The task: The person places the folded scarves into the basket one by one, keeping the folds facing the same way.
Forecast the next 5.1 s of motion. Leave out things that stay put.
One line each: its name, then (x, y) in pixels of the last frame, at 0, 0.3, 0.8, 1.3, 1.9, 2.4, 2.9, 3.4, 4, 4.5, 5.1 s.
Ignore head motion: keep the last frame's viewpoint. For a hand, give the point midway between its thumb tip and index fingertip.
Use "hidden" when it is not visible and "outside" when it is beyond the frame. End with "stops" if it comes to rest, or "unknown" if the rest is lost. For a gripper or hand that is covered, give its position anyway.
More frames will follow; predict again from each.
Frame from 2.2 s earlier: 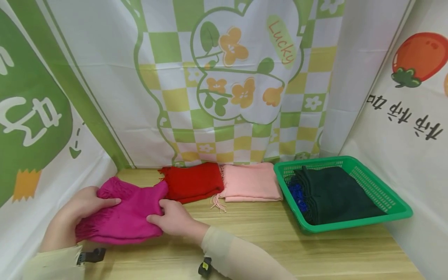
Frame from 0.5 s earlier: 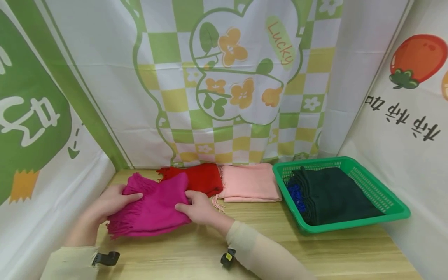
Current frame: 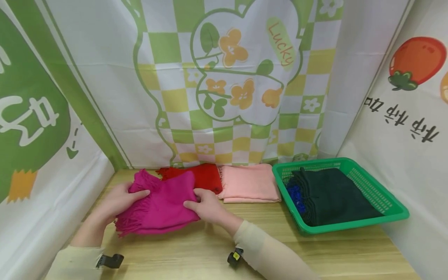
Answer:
magenta folded scarf: (161, 204) (167, 203) (176, 202) (185, 203) (195, 203) (206, 204) (217, 203) (230, 203) (246, 204) (260, 201) (278, 198)
left hand: (142, 191) (147, 191) (155, 190) (164, 191) (172, 191) (180, 192) (191, 190) (202, 190) (215, 193) (230, 190) (245, 189)
right hand: (185, 202) (191, 200) (199, 201) (206, 201) (214, 202) (223, 202) (234, 200) (245, 196) (260, 194) (275, 188) (291, 184)

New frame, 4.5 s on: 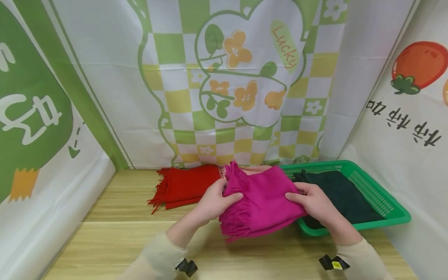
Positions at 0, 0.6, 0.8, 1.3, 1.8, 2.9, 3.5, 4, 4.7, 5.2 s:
magenta folded scarf: (262, 202) (280, 200) (287, 197) (301, 193) (314, 190) (336, 187) (340, 186) (339, 188) (335, 191) (334, 192)
left hand: (232, 192) (247, 190) (252, 189) (267, 184) (279, 182) (302, 181) (306, 180) (303, 177) (303, 176) (302, 186)
right hand: (277, 190) (293, 186) (299, 185) (312, 180) (325, 176) (351, 176) (354, 175) unknown

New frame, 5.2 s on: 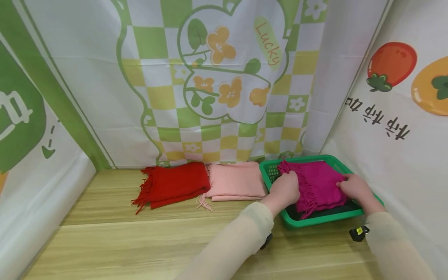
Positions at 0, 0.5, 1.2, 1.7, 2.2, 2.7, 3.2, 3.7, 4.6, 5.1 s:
left hand: (286, 181) (286, 181) (285, 186) (283, 184) (281, 181) (274, 176) (263, 172) (254, 169) (233, 168) (220, 168)
right hand: (332, 178) (331, 178) (332, 178) (330, 176) (324, 173) (314, 171) (305, 169) (296, 168) (279, 168) (269, 170)

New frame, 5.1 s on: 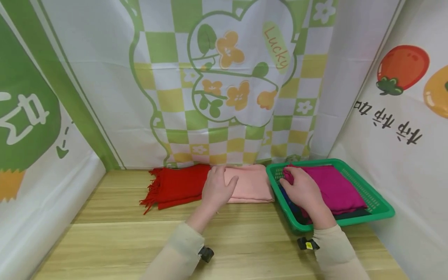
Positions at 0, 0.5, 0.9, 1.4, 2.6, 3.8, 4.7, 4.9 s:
left hand: (226, 170) (212, 170) (199, 170) (187, 170) (155, 172) (147, 182) (153, 186) (155, 186)
right hand: (276, 172) (266, 174) (255, 175) (240, 176) (219, 178) (206, 178) (203, 176) (203, 176)

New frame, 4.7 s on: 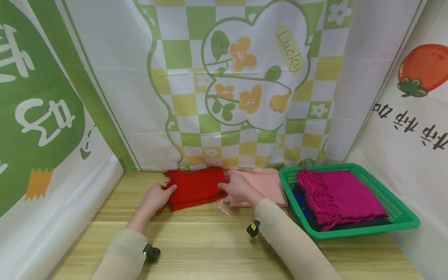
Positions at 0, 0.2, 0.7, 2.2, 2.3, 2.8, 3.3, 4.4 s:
left hand: (166, 187) (168, 187) (170, 184) stops

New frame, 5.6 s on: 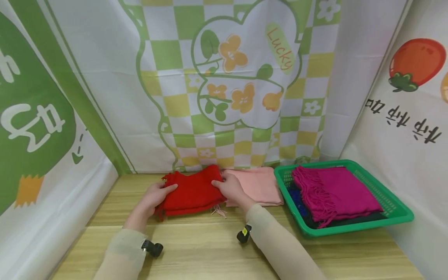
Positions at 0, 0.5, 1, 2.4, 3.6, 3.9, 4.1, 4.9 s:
red folded scarf: (193, 192) (196, 189) (201, 186) (216, 186) (244, 188) (253, 188) (258, 189) (279, 190)
left hand: (169, 183) (175, 181) (178, 179) (189, 178) (215, 181) (224, 182) (229, 181) (251, 180)
right hand: (209, 180) (213, 178) (218, 174) (235, 173) (263, 176) (271, 176) (275, 176) (296, 176)

